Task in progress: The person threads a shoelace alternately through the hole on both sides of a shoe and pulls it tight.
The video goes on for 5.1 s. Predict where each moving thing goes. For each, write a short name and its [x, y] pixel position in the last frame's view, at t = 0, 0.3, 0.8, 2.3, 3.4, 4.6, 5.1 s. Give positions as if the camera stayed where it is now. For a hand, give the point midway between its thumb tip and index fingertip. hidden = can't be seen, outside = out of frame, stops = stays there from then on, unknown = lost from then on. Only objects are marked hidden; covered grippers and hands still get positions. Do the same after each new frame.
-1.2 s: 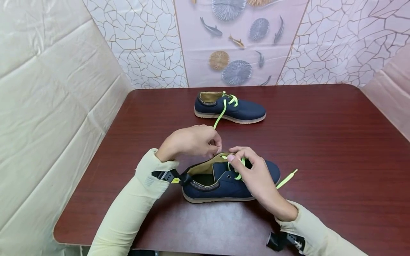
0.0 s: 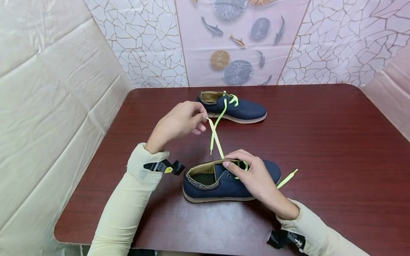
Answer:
neon green shoelace: [220, 148] [216, 143] [213, 143] [243, 164] [243, 175] [250, 182] [256, 180]
left hand: [208, 119] [197, 105] [192, 109] [230, 176] stops
right hand: [226, 161] [226, 162] [226, 161] [234, 161] [250, 194] [305, 189] [332, 176]

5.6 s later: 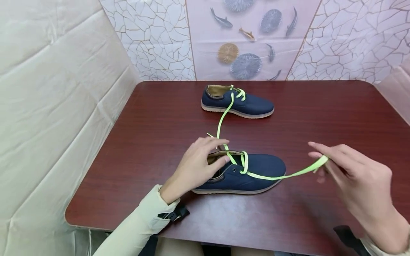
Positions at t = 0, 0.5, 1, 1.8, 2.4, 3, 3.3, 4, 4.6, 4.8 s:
neon green shoelace: [259, 177] [258, 178] [255, 173] [255, 173] [255, 173] [255, 169] [256, 168] [256, 167] [255, 167] [250, 166]
left hand: [233, 150] [238, 156] [240, 154] [241, 155] [239, 156] [238, 162] [239, 159] [235, 156] [242, 158] [246, 167]
right hand: [314, 149] [259, 139] [241, 145] [239, 147] [241, 149] [240, 156] [239, 155] [239, 154] [237, 148] [237, 148]

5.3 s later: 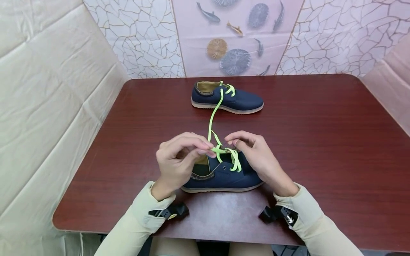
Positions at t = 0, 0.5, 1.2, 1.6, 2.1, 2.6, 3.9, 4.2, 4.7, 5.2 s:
neon green shoelace: [233, 156] [222, 148] [225, 145] [224, 149] [224, 149] [223, 150] [224, 152] [224, 151] [224, 152] [227, 156]
left hand: [211, 150] [234, 165] [234, 163] [223, 167] [222, 169] [228, 166] [229, 166] [228, 167] [227, 167] [232, 173]
right hand: [232, 139] [235, 157] [235, 160] [227, 154] [229, 156] [230, 158] [229, 161] [229, 161] [229, 163] [230, 154]

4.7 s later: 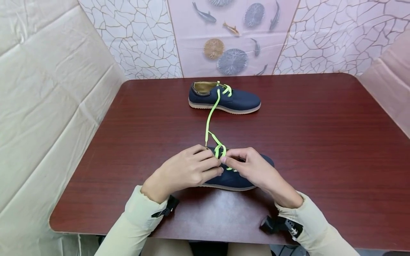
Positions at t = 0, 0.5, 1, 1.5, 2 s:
neon green shoelace: [220, 152] [223, 156] [219, 159] [222, 161] [222, 162]
left hand: [223, 167] [228, 173] [219, 172] [209, 164] [209, 178]
right hand: [225, 163] [227, 154] [226, 157] [219, 163] [221, 167]

